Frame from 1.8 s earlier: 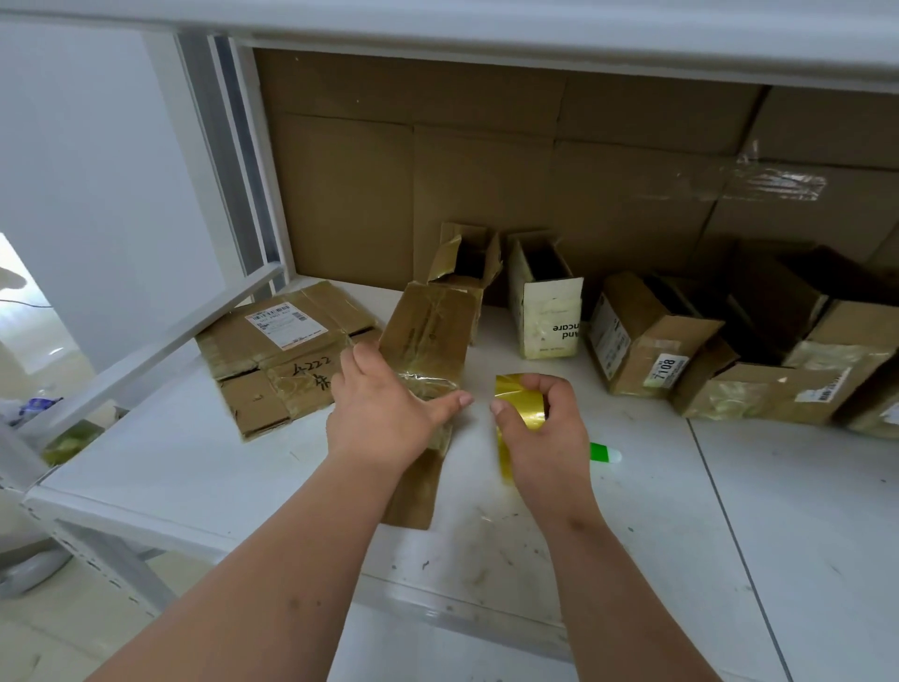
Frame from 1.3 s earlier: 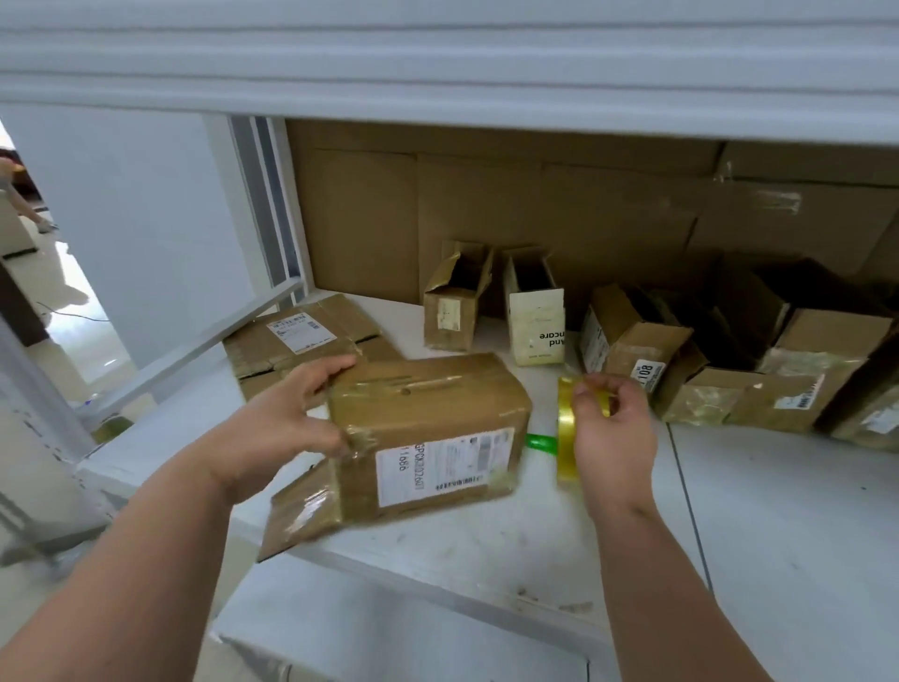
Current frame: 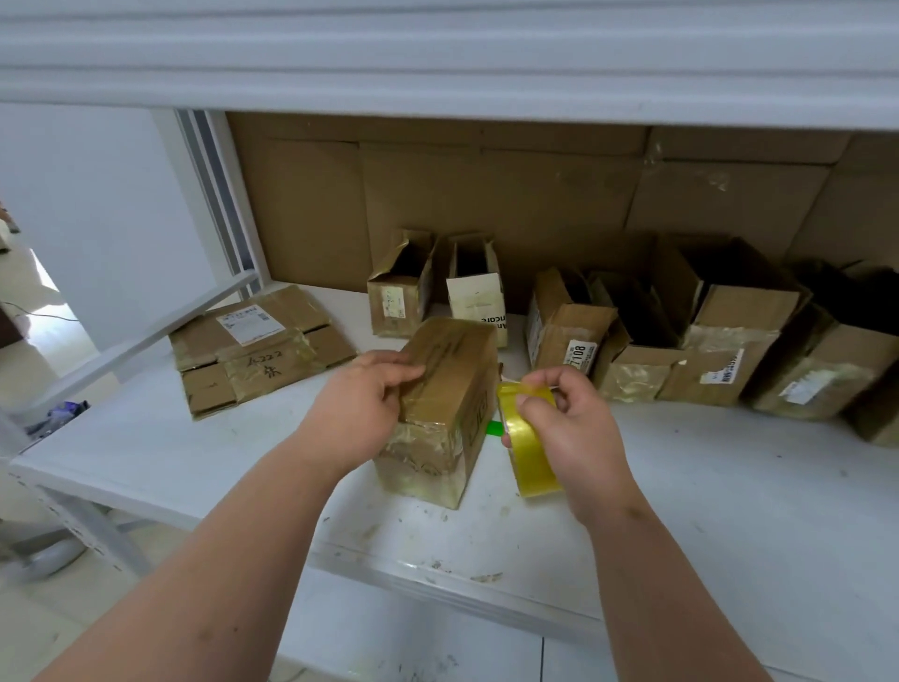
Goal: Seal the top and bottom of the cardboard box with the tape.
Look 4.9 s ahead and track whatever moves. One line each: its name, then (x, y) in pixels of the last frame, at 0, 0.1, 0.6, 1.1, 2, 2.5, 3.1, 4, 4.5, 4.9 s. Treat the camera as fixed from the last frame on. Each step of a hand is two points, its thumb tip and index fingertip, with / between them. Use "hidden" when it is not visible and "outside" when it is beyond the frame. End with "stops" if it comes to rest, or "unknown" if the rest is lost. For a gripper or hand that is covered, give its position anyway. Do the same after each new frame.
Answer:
small brown cardboard box: (441, 408) (442, 406) (430, 426) stops
yellow tape roll: (530, 439) (526, 441) (523, 463) (504, 478) (407, 410) (402, 405) (457, 424) (506, 498) (495, 492) (471, 495)
left hand: (388, 385)/(426, 365) (413, 378)/(433, 360) (502, 414)/(488, 398) (455, 407)/(453, 416) (378, 342)/(378, 351) (357, 349)/(352, 365) (408, 375)/(394, 394) (378, 365)/(378, 372) (363, 357)/(364, 373) (342, 387)/(341, 394)
right hand: (519, 396)/(522, 383) (514, 404)/(514, 388) (492, 424)/(491, 406) (464, 448)/(498, 352) (353, 476)/(402, 402) (377, 454)/(414, 440) (447, 438)/(474, 445) (516, 473)/(521, 470) (496, 468)/(498, 457) (474, 471)/(479, 466)

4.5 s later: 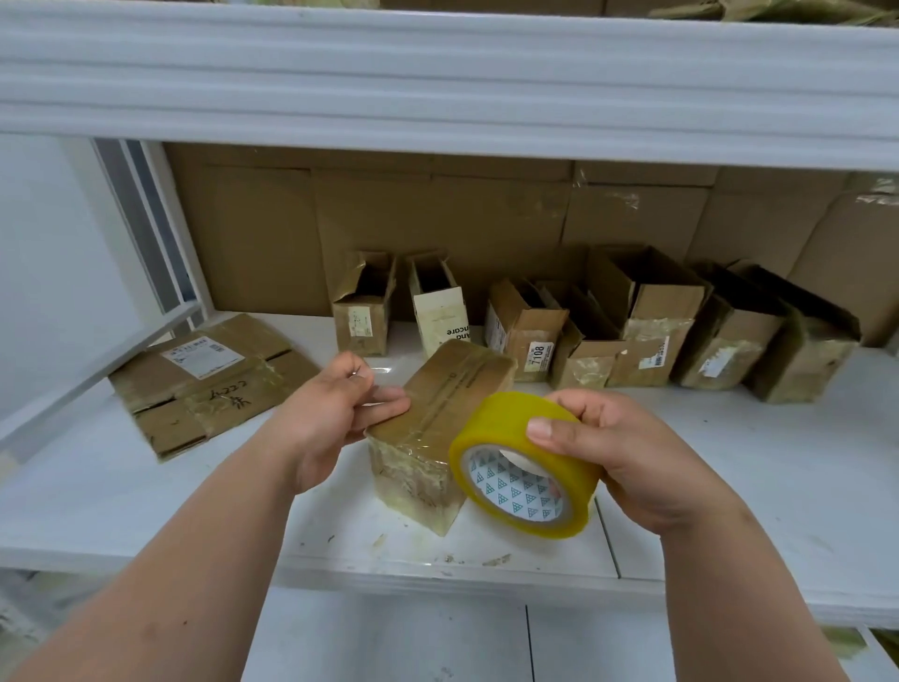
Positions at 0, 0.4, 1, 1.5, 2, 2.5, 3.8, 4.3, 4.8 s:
small brown cardboard box: (435, 426) (435, 426) (435, 426) (435, 426) (435, 426) (449, 423) (436, 421) (411, 395) (388, 403)
yellow tape roll: (524, 464) (501, 472) (513, 499) (511, 504) (518, 508) (520, 516) (497, 516) (447, 461) (432, 489)
left hand: (362, 370)/(369, 384) (340, 402)/(345, 407) (330, 416)/(335, 413) (359, 436)/(358, 447) (365, 442)/(382, 433) (435, 431)/(405, 379) (381, 437)/(376, 406) (393, 443)/(373, 417) (370, 429)/(367, 404)
right hand: (530, 439)/(514, 438) (508, 446)/(497, 450) (508, 466)/(507, 474) (511, 473)/(505, 478) (523, 480)/(515, 485) (520, 448)/(494, 438) (441, 460)/(471, 452) (409, 461)/(441, 449) (394, 459)/(398, 430)

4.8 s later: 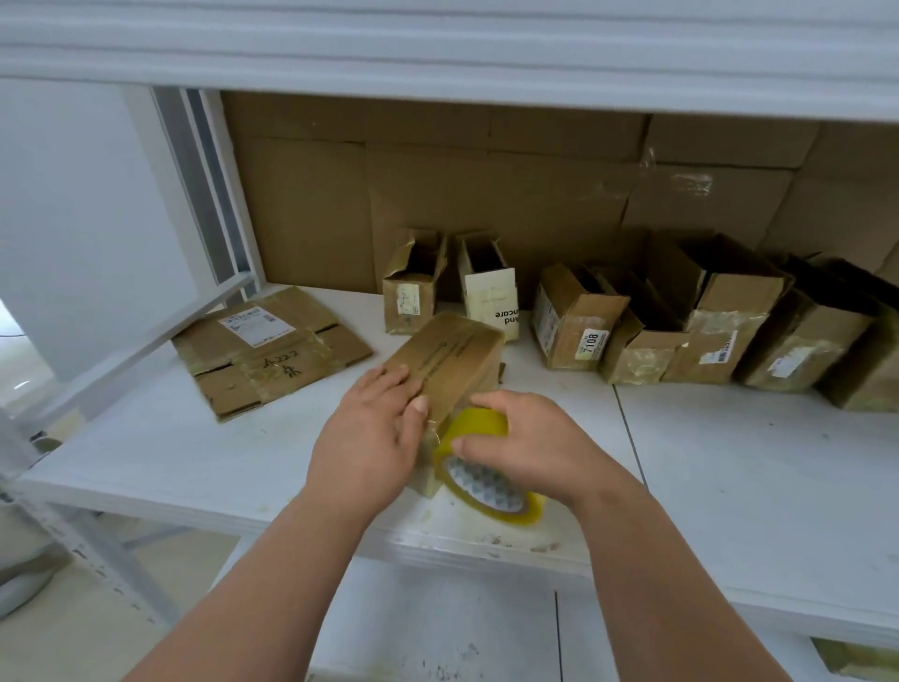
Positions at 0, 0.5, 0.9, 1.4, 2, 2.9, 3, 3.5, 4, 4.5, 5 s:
small brown cardboard box: (444, 380) (442, 367) (443, 376) (445, 378) (445, 371) (444, 374) (446, 374) (449, 368) (440, 363) (435, 358) (432, 356)
yellow tape roll: (487, 468) (442, 449) (462, 493) (467, 493) (473, 457) (471, 482) (474, 482) stops
green utility knife: hidden (544, 395) (544, 395) (544, 395) (544, 395) (544, 395) (541, 399) (529, 387) (497, 395) (473, 396) (461, 397)
left hand: (427, 404)/(420, 380) (401, 384)/(395, 357) (399, 386)/(389, 383) (426, 400)/(393, 376) (444, 423)/(384, 367) (433, 427)/(377, 377) (437, 426)/(380, 376) (454, 423)/(384, 371) (459, 432)/(382, 374) (458, 430)/(380, 374) (449, 426)/(379, 372)
right hand: (451, 435)/(454, 407) (459, 442)/(441, 445) (470, 467)/(448, 472) (491, 488)/(466, 473) (482, 460)/(476, 428) (506, 426)/(499, 412) (522, 411)/(511, 382) (522, 396)/(506, 393) (449, 415)/(430, 407) (433, 409)/(420, 408) (431, 406)/(422, 400)

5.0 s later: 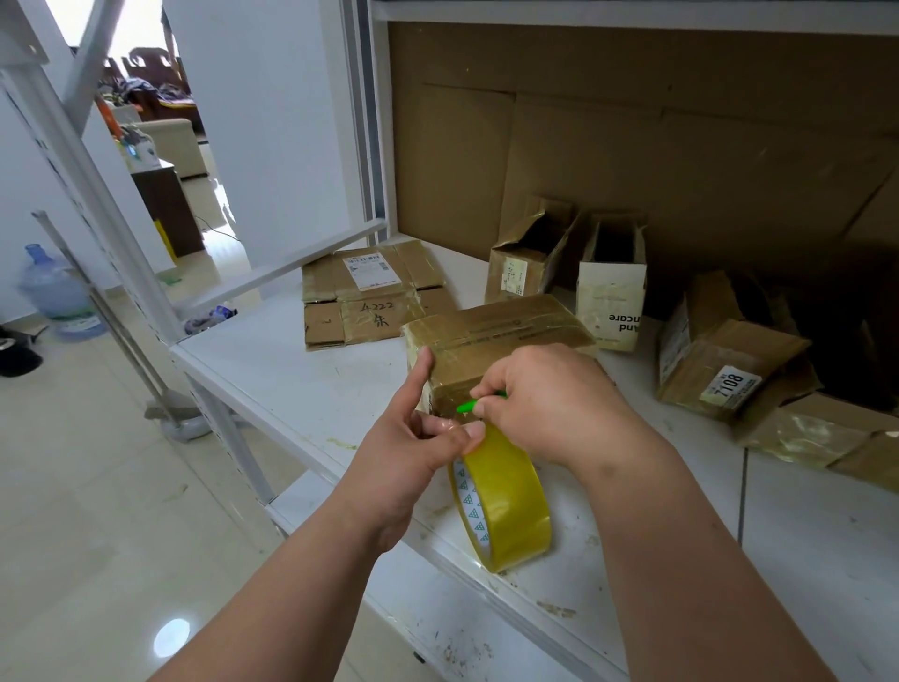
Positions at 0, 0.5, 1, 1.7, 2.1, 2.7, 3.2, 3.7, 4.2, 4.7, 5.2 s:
yellow tape roll: (500, 501) (499, 495) (501, 501) (488, 515) (498, 514) (489, 505) (496, 509) (498, 513) (494, 479) (513, 491) (510, 500)
green utility knife: (473, 406) (567, 418) (579, 435) (596, 460) stops
left hand: (482, 431)/(432, 347) (484, 428)/(429, 347) (491, 433)/(434, 348) (494, 434)/(426, 338) (506, 428)/(447, 320) (489, 414)/(492, 401) (497, 418)/(494, 410) (489, 392)/(484, 412) (463, 395)/(484, 392) (424, 320)/(417, 280) (440, 363)/(440, 318)
right hand: (470, 401)/(466, 390) (554, 417)/(548, 413) (535, 402)/(526, 401) (503, 400)/(496, 423) (517, 393)/(508, 411) (500, 394)/(488, 408) (497, 394)/(490, 395) (499, 388)/(525, 400) (473, 403)/(465, 380) (462, 404)/(467, 391) (451, 423)/(460, 388)

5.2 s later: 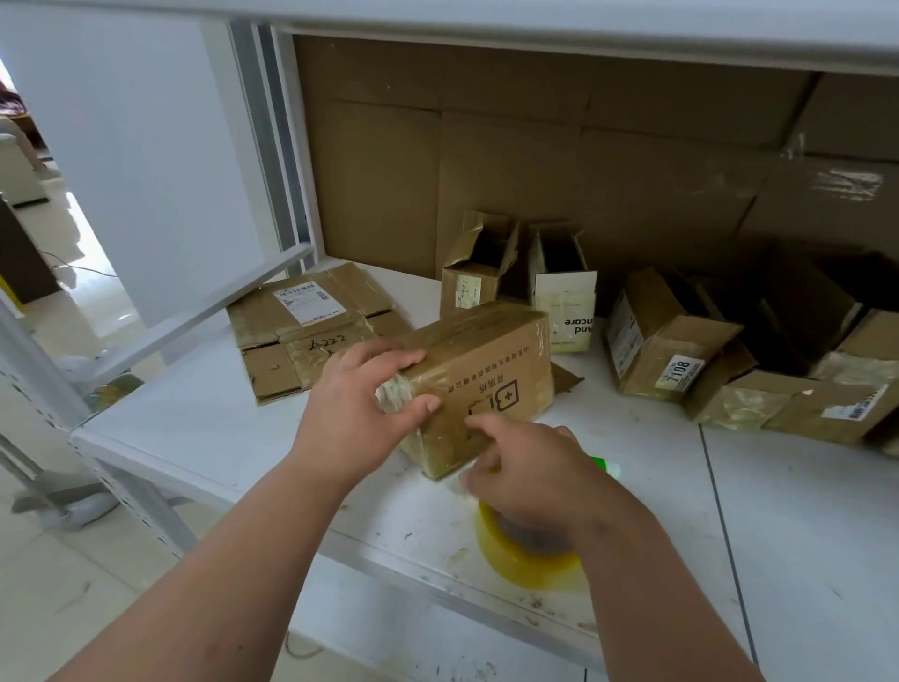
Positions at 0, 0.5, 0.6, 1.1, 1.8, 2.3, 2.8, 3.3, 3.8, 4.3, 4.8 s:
small brown cardboard box: (469, 382) (464, 388) (466, 388) (475, 388) (474, 384) (467, 351) (479, 331) (632, 360) (825, 489) outside outside
left hand: (434, 400)/(424, 352) (429, 430)/(441, 377) (431, 430)/(444, 381) (426, 426)/(445, 387) (462, 432)/(419, 375) (478, 378)/(417, 298) (393, 221)/(383, 267) (514, 367)/(547, 405) (745, 493)/(777, 518) outside outside
right hand: (460, 462)/(457, 422) (455, 401)/(475, 346) (461, 405)/(476, 353) (470, 420)/(485, 358) (500, 394)/(487, 356) (431, 452)/(510, 314) (545, 393)/(598, 264) (801, 440)/(735, 363) outside outside outside

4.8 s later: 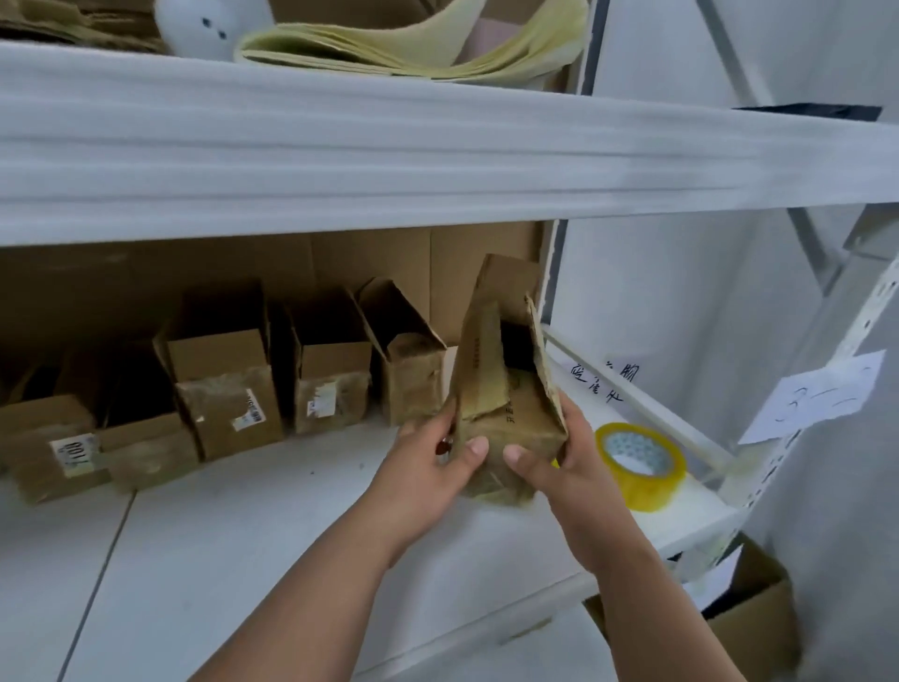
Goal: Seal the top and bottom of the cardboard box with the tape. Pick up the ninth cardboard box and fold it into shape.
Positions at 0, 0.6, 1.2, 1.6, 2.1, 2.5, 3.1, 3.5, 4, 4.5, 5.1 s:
small brown cardboard box: (503, 394) (483, 345) (455, 344) (455, 341) (455, 341) hidden hidden hidden hidden hidden hidden
left hand: (484, 430)/(471, 392) (464, 352)/(461, 345) (459, 390)/(453, 339) (421, 409)/(415, 361) outside outside outside outside outside unknown
right hand: (498, 451)/(532, 384) (498, 353)/(511, 329) (483, 377)/(493, 326) (453, 391)/(463, 343) outside/(10, 524) outside outside outside outside outside outside

